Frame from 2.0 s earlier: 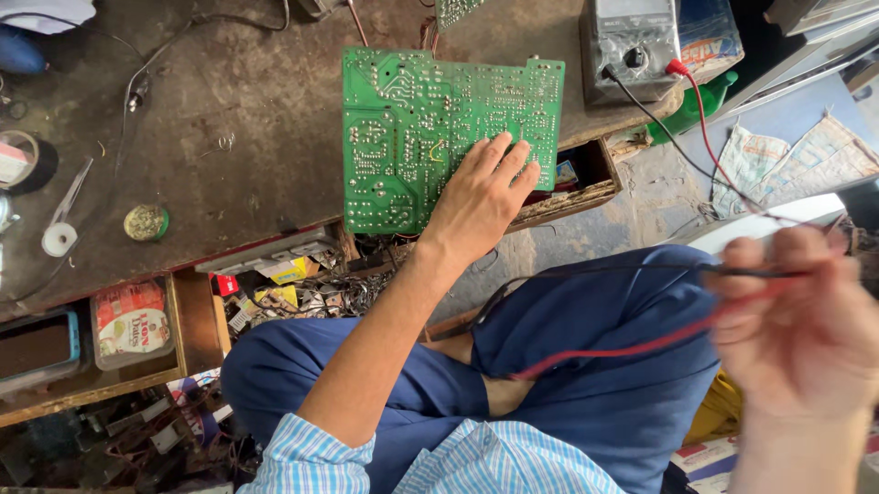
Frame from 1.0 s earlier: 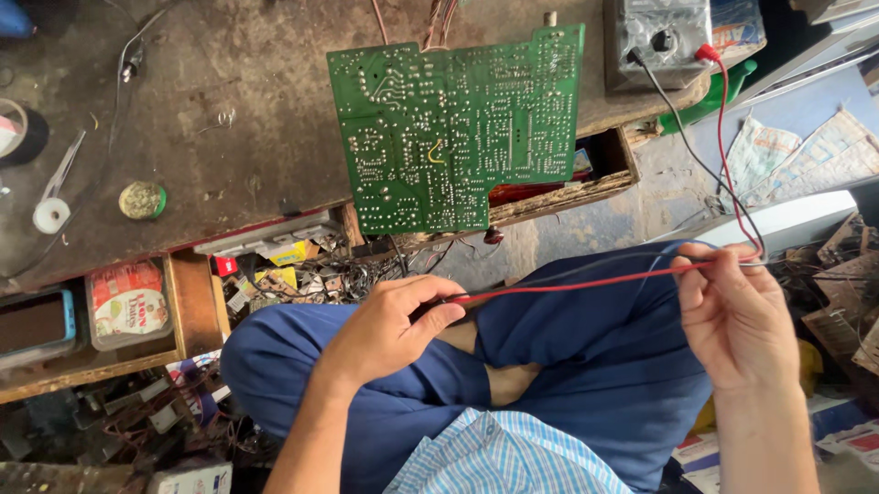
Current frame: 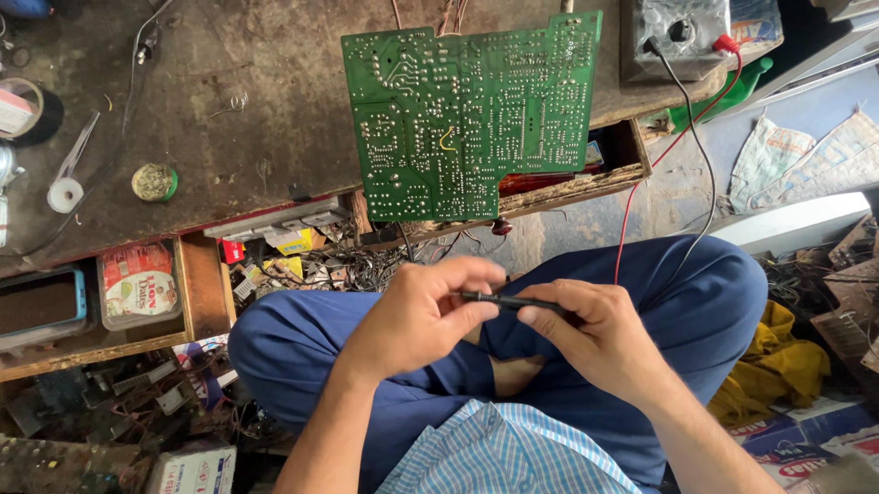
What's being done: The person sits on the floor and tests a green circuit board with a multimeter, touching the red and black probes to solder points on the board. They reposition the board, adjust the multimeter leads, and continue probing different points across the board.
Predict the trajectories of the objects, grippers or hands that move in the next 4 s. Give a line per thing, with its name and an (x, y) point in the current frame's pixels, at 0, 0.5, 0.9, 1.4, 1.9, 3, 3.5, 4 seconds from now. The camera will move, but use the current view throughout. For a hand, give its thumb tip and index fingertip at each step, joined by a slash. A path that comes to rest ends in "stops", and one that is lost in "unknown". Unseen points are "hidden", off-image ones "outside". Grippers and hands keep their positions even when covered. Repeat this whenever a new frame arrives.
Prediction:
multimeter probe with red lead: (470, 264) (480, 252) (402, 220) (524, 135) (579, 92) stops
multimeter probe with black lead: (519, 303) (603, 250) (714, 179) (620, 145) (615, 138) (644, 145) (635, 136) (634, 136)
left hand: (490, 311)/(495, 275) (493, 261)/(490, 246) (400, 248)/(398, 210) (537, 135)/(540, 125) (582, 98)/(590, 78) (585, 100)/(593, 83) (586, 98)/(595, 88) (586, 101)/(596, 90)
right hand: (527, 313)/(524, 298) (611, 261)/(620, 228) (672, 189)/(702, 165) (580, 148)/(606, 140) (579, 143)/(602, 133) (622, 130)/(644, 129) (611, 128)/(635, 122) (607, 132)/(637, 125)

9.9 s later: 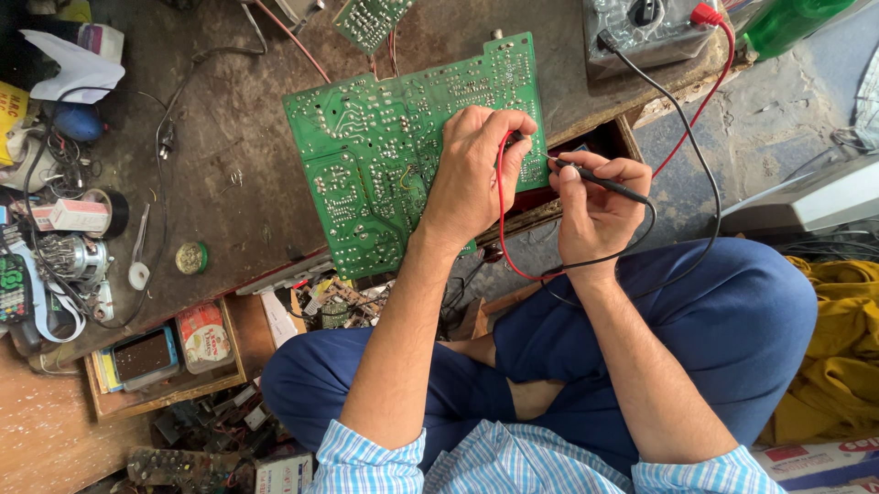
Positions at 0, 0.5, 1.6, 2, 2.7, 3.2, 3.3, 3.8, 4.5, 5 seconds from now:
multimeter probe with red lead: (515, 136) (516, 136) (516, 140) (513, 142) (519, 141) (522, 141) (522, 141) (521, 142) (495, 144) (496, 134)
left hand: (526, 143)/(527, 129) (528, 142)/(530, 129) (527, 148)/(528, 133) (526, 149)/(527, 135) (531, 148)/(533, 135) (534, 148)/(537, 135) (534, 149)/(536, 134) (532, 148)/(534, 135) (512, 145)/(501, 133) (508, 137)/(500, 121)

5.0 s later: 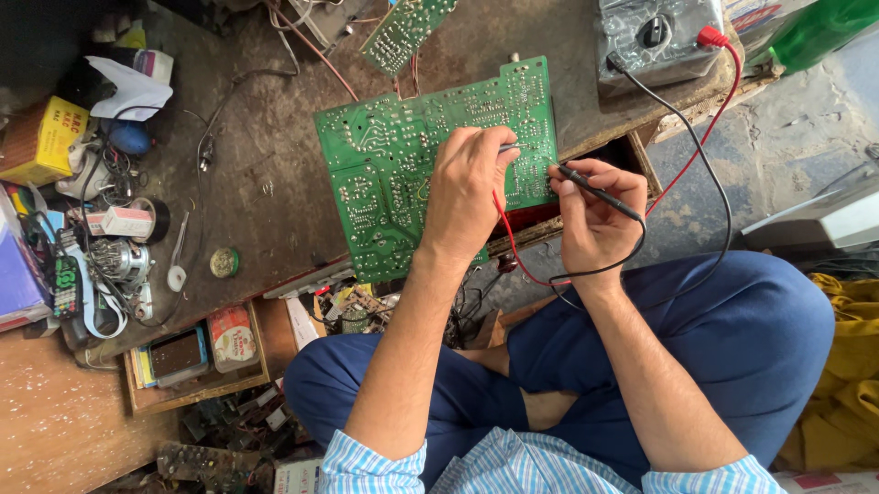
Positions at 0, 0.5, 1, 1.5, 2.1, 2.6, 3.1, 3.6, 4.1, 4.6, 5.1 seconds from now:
multimeter probe with black lead: (597, 191) (585, 205) (589, 196) (588, 196) (590, 197) (590, 199) (588, 200) stops
left hand: (516, 152)/(508, 136) (519, 158)/(509, 147) (523, 159)/(515, 146) (525, 159)/(518, 147) (526, 162)/(519, 148) (527, 164)/(520, 151) (527, 166)/(520, 152) stops

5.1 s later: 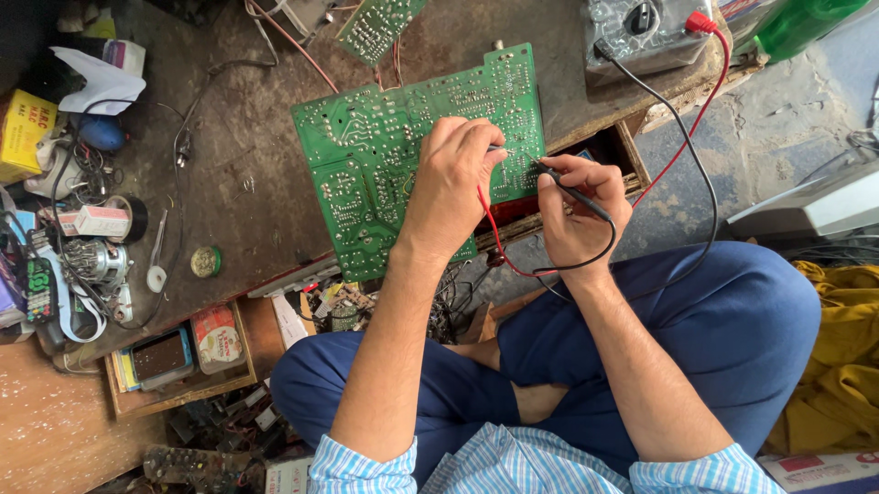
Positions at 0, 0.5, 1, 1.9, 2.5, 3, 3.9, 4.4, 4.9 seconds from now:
multimeter probe with red lead: (492, 148) (494, 148) (496, 147) (496, 136) (505, 128) (497, 124) (499, 139) stops
multimeter probe with black lead: (573, 192) (573, 191) (574, 189) (578, 185) (582, 181) (594, 183) (577, 206) (573, 195) (569, 191)
left hand: (506, 153)/(495, 143) (507, 153)/(499, 140) (507, 153)/(500, 142) (510, 139)/(499, 129) (518, 133)/(509, 117) (510, 125)/(500, 113) (513, 144)/(503, 132) stops
right hand: (547, 175)/(571, 177) (545, 174)/(569, 177) (546, 173)/(570, 176) (554, 170)/(577, 171) (557, 165)/(582, 166) (566, 163)/(595, 163) (556, 180)/(572, 189) (552, 172)/(566, 181) (548, 170)/(560, 175)

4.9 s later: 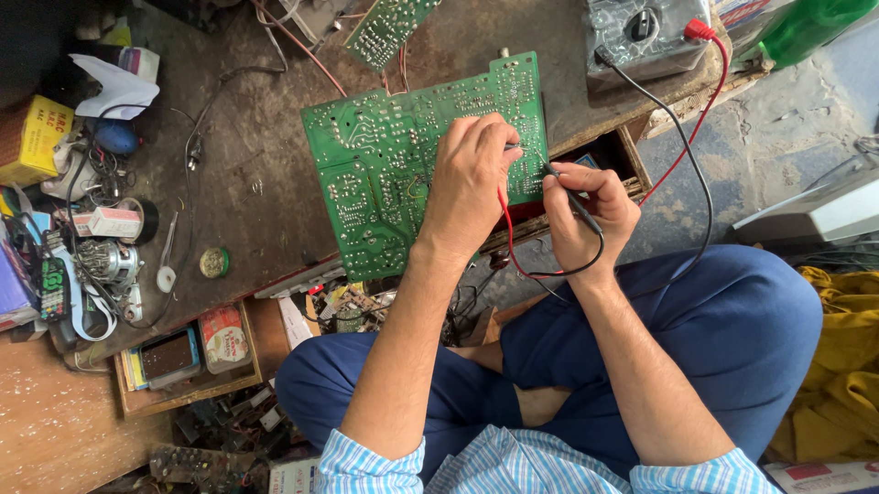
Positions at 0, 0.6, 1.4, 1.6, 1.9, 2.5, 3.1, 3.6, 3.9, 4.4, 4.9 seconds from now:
multimeter probe with black lead: (573, 199) (575, 197) (578, 194) (579, 200) (578, 200) (579, 199) (578, 199) (578, 199) (586, 197) (612, 182) (603, 185)
right hand: (553, 178)/(564, 183) (557, 177)/(568, 178) (561, 179)/(577, 183) (560, 182)/(577, 190) (560, 182)/(576, 190) (560, 180)/(577, 186) (562, 180)/(574, 190) (561, 181)/(572, 190) (570, 178)/(583, 174) (590, 168)/(596, 158) (578, 171)/(593, 170)

